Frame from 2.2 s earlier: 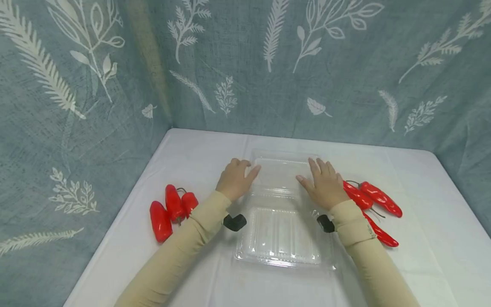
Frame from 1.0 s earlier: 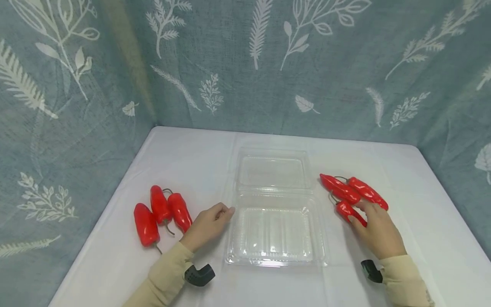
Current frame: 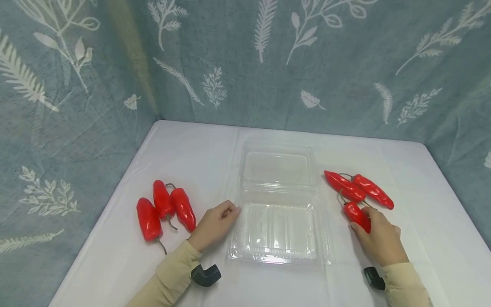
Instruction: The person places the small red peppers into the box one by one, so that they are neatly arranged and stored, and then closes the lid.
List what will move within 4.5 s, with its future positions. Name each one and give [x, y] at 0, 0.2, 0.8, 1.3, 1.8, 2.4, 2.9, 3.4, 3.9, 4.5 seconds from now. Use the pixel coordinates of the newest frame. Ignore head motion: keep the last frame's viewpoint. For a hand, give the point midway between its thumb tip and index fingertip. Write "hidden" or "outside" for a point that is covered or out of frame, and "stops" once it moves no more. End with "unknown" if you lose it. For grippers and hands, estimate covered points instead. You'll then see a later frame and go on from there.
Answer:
red chili pepper: [360, 218] [359, 218] [322, 203] [284, 200] [273, 211] [271, 213] [273, 212] [279, 212] stops
right hand: [342, 217] [342, 215] [308, 199] [275, 200] [266, 208] [264, 210] [268, 207] [302, 191] [358, 185] [355, 192]

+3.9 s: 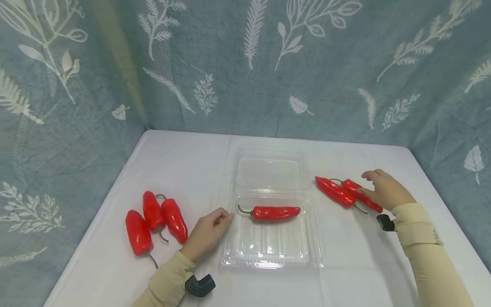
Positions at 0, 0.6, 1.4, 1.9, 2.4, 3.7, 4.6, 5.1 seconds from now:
red chili pepper: [362, 194] [359, 191] [362, 187] [365, 174] [345, 174] [266, 224] [263, 226] [263, 226]
right hand: [346, 185] [344, 192] [347, 190] [349, 178] [331, 178] [259, 224] stops

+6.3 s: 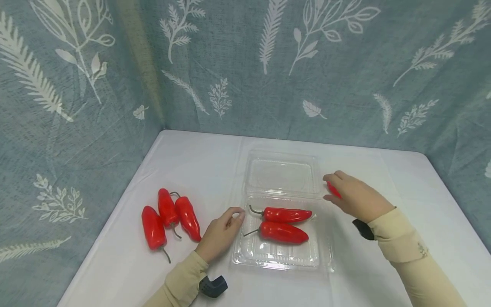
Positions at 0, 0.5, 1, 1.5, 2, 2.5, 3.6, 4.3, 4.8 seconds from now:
red chili pepper: [335, 190] [335, 190] [346, 195] [345, 194] [345, 193] [346, 191] [312, 198] [286, 226] [276, 245]
right hand: [312, 191] [331, 191] [333, 195] [332, 195] [332, 196] [333, 194] [302, 200] [279, 232] [271, 246]

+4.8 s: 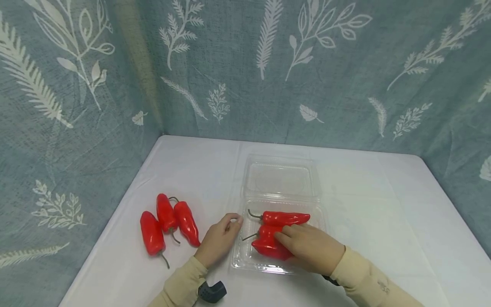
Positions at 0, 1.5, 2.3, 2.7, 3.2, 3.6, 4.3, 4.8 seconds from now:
left hand: [234, 218] [233, 219] [233, 218] [234, 218] [234, 218] [234, 219] [228, 218] [173, 206]
right hand: [270, 248] [267, 253] [278, 236] [311, 200] [303, 201] [302, 204] stops

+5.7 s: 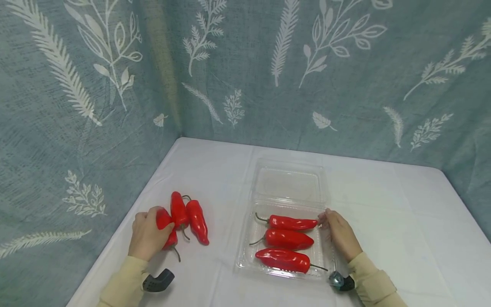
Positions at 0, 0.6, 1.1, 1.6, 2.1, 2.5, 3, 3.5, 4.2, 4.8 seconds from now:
plump red chili pepper: [166, 226] [165, 227] [162, 220] [178, 201] [214, 188] [244, 187] [279, 198] [301, 213] [301, 216] [304, 218]
left hand: [159, 217] [158, 218] [157, 213] [174, 200] [207, 188] [239, 186] [270, 200] [289, 214] stops

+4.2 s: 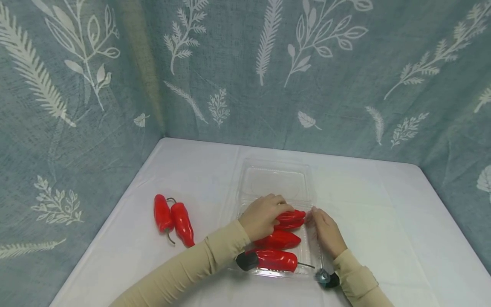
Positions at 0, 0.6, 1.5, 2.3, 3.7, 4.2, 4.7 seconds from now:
red chili pepper: [163, 213] [163, 213] [163, 213] hidden [165, 210] [164, 209] [164, 203]
left hand: [275, 216] [278, 214] [276, 210] [177, 185] [161, 207] [161, 205] [161, 200]

